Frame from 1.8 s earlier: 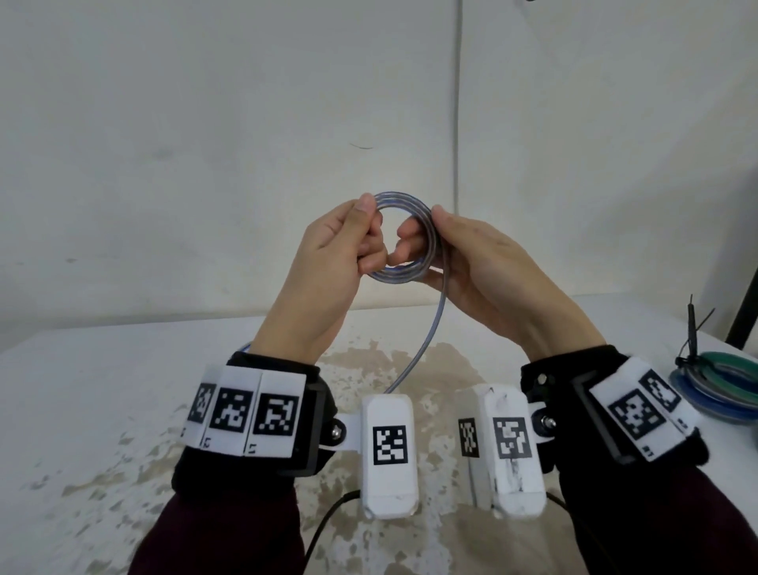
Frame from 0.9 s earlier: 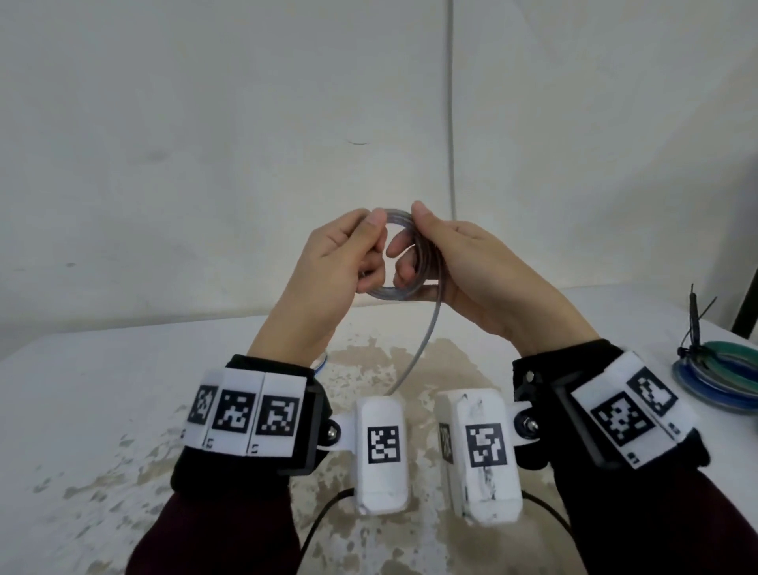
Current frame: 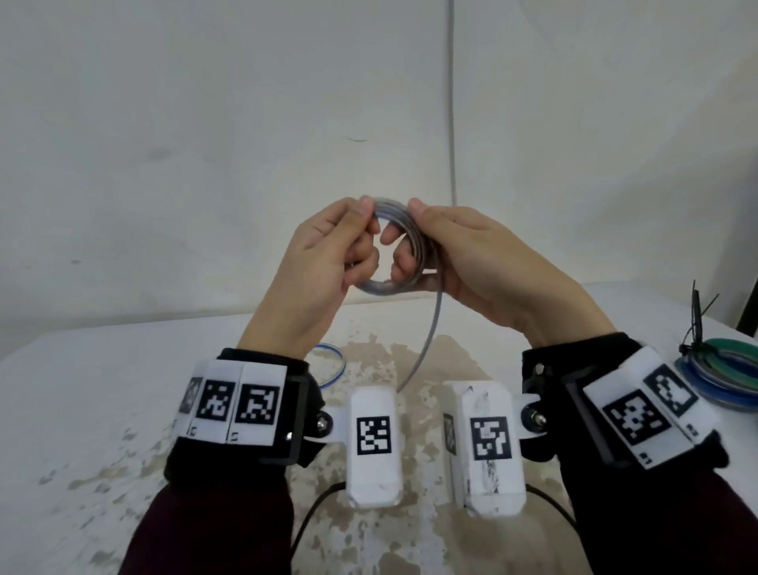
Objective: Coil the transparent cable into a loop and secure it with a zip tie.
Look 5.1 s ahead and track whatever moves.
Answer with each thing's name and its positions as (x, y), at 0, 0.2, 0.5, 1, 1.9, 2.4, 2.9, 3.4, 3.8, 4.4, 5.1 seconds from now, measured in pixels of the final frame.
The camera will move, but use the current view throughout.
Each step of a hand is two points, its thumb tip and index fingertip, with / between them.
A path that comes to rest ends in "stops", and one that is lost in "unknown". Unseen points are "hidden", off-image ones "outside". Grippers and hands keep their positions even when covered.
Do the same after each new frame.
transparent cable: (388, 247) (402, 252) (401, 240) (386, 241) (391, 238) (394, 238) (340, 217) (369, 225) (367, 238) (383, 278) (391, 247)
left hand: (365, 202)/(373, 238) (381, 210)/(387, 245) (374, 194)/(388, 238) (356, 195)/(373, 236) (363, 190)/(376, 231) (365, 194)/(379, 230) (303, 167)/(308, 208) (344, 172)/(344, 220) (351, 190)/(351, 233) (397, 232)/(376, 273) (368, 201)/(371, 245)
right hand: (408, 203)/(386, 245) (418, 204)/(409, 244) (420, 186)/(408, 240) (410, 196)/(389, 240) (419, 194)/(405, 234) (423, 191)/(410, 234) (423, 290)/(424, 315) (511, 211)/(510, 231) (475, 273)/(484, 289) (411, 213)/(414, 273) (411, 198)/(411, 237)

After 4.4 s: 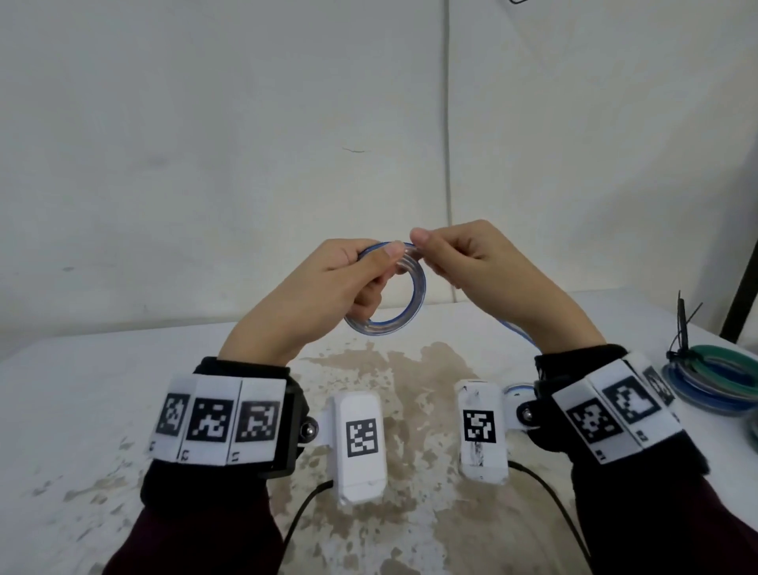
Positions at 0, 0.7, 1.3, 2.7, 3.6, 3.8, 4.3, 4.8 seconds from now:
transparent cable: (385, 288) (392, 257) (386, 243) (383, 248) (378, 251) (389, 268) (390, 276) (387, 277)
left hand: (399, 243)/(379, 283) (371, 213)/(373, 256) (353, 193)/(356, 240) (351, 198)/(363, 239) (356, 198)/(356, 243) (374, 216)/(372, 263) (377, 215)/(380, 266) (380, 213)/(378, 269)
right hand: (412, 225)/(415, 283) (412, 210)/(412, 249) (405, 221)/(391, 240) (419, 209)/(402, 245) (415, 210)/(385, 249) (407, 212)/(399, 254) (408, 213)/(402, 257) (398, 212)/(395, 260)

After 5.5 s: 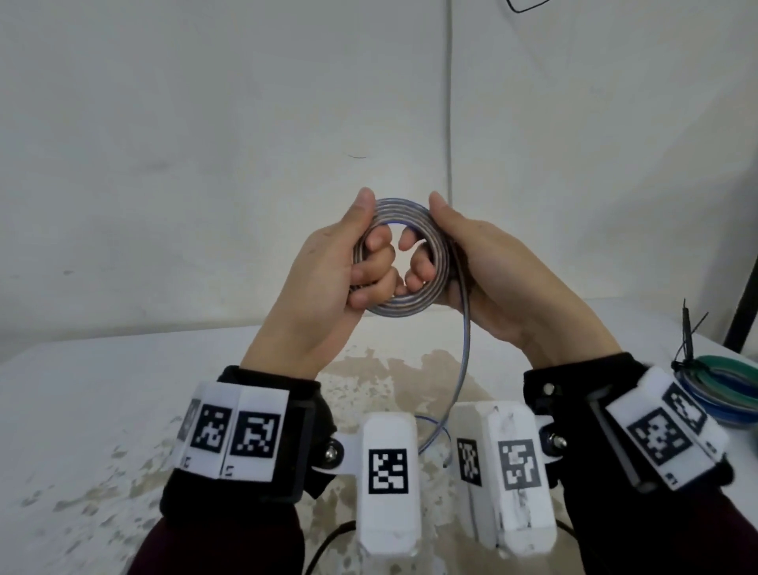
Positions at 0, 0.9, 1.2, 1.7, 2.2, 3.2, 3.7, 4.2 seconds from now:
transparent cable: (402, 257) (402, 267) (406, 289) (399, 263) (411, 280) (401, 263) (426, 284) (400, 251)
left hand: (366, 193)/(372, 253) (380, 222)/(383, 265) (391, 261)/(404, 279) (393, 238)/(393, 247) (401, 245)/(388, 248) (385, 223)/(370, 261) (415, 250)/(391, 262) (382, 224)/(361, 249)
right hand: (427, 194)/(405, 247) (426, 208)/(418, 252) (412, 228)/(418, 277) (430, 217)/(412, 255) (431, 223)/(410, 257) (426, 214)/(405, 246) (435, 215)/(421, 265) (436, 205)/(411, 244)

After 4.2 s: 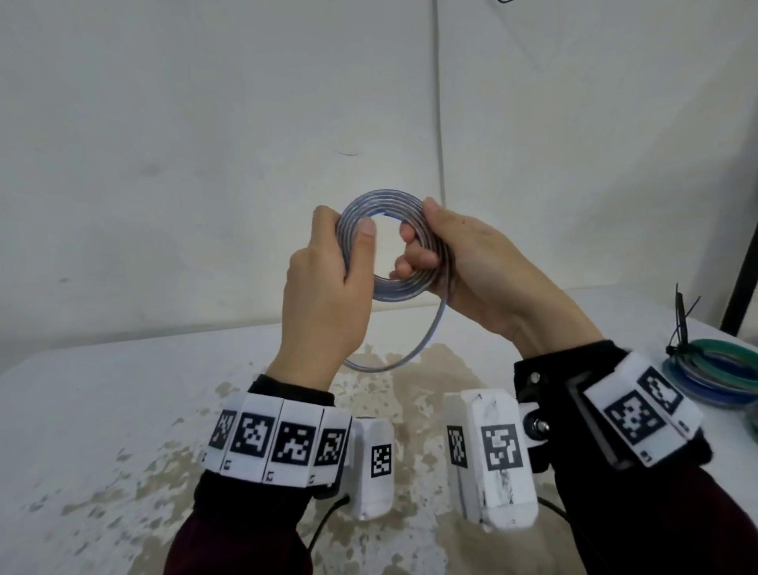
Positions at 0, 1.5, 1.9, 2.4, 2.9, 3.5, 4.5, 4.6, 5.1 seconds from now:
transparent cable: (390, 247) (423, 273) (416, 278) (386, 273) (374, 258) (391, 272) (400, 260) (404, 276) (387, 255)
left hand: (371, 221)/(352, 246) (395, 267)/(408, 259) (397, 239)/(415, 255) (376, 231)/(387, 249) (352, 211)/(371, 229) (370, 222)/(389, 244) (370, 220)/(389, 236) (378, 233)/(403, 261) (347, 203)/(370, 244)
right hand: (424, 200)/(400, 240) (434, 209)/(424, 251) (423, 214)/(410, 259) (421, 245)/(403, 255) (400, 297)/(393, 268) (422, 312)/(414, 284) (427, 199)/(416, 246) (422, 206)/(418, 255) (420, 201)/(388, 245)

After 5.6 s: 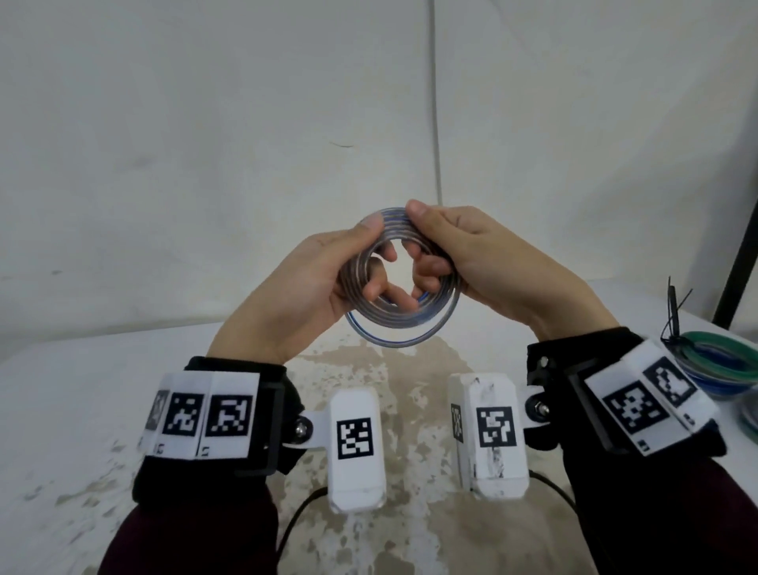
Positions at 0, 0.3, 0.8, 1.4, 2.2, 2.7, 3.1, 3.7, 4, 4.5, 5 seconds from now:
transparent cable: (399, 273) (394, 274) (378, 226) (408, 279) (387, 208) (407, 310) (407, 320) (359, 273) (366, 265) (328, 316) (47, 507)
left hand: (373, 219)/(391, 261) (373, 221)/(385, 256) (333, 190)/(361, 218) (388, 260)/(403, 261) (366, 206)/(379, 202) (410, 255)/(411, 260) (405, 255)/(417, 261) (329, 209)/(354, 223) (323, 202)/(348, 214) (259, 270)/(287, 313) outside
right hand: (408, 202)/(411, 251) (405, 199)/(401, 251) (424, 187)/(391, 220) (424, 209)/(420, 246) (438, 187)/(413, 209) (409, 240)/(412, 290) (397, 243)/(397, 286) (393, 230)/(367, 264) (398, 211)/(372, 255) (357, 252)/(342, 297) (95, 406)/(53, 481)

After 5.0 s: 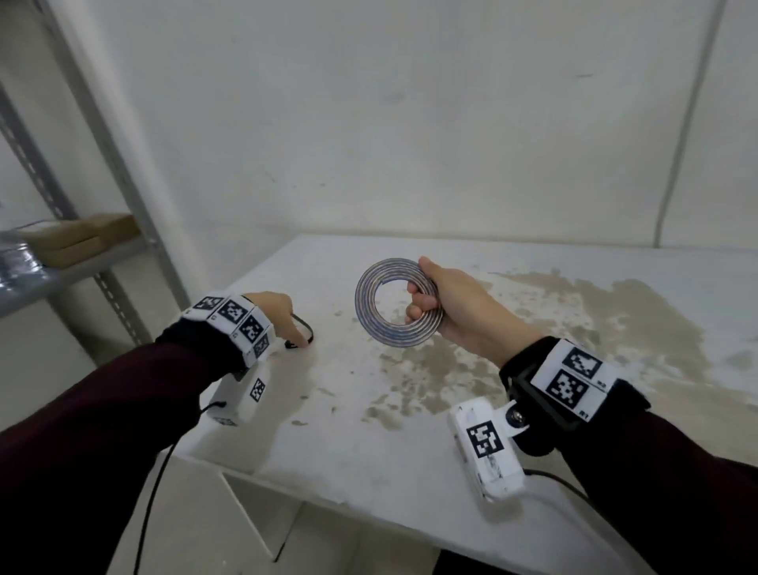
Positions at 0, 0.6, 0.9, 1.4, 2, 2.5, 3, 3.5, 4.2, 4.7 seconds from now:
transparent cable: (399, 302) (401, 307) (487, 252) (595, 230) (579, 232) (580, 221) (574, 225) (580, 225) (578, 243) (609, 251)
black zip tie: (304, 328) (399, 259) (474, 204) (604, 219) (606, 185) (621, 170) (616, 177) (625, 179) (640, 193) (669, 189)
left hand: (307, 341)/(282, 333) (340, 277)/(335, 282) (464, 162)/(464, 172) (609, 154)/(600, 193) (587, 183)/(575, 194) (577, 170)/(569, 183) (575, 173)/(595, 165) (582, 171)/(599, 168) (607, 192)/(622, 200) (653, 179)/(660, 209)
right hand: (420, 256)/(409, 288) (412, 254)/(406, 289) (488, 198)/(494, 237) (605, 174)/(597, 218) (596, 179)/(584, 199) (600, 162)/(602, 197) (599, 183)/(599, 210) (606, 182)/(599, 208) (611, 176)/(620, 188) (636, 150)/(629, 177)

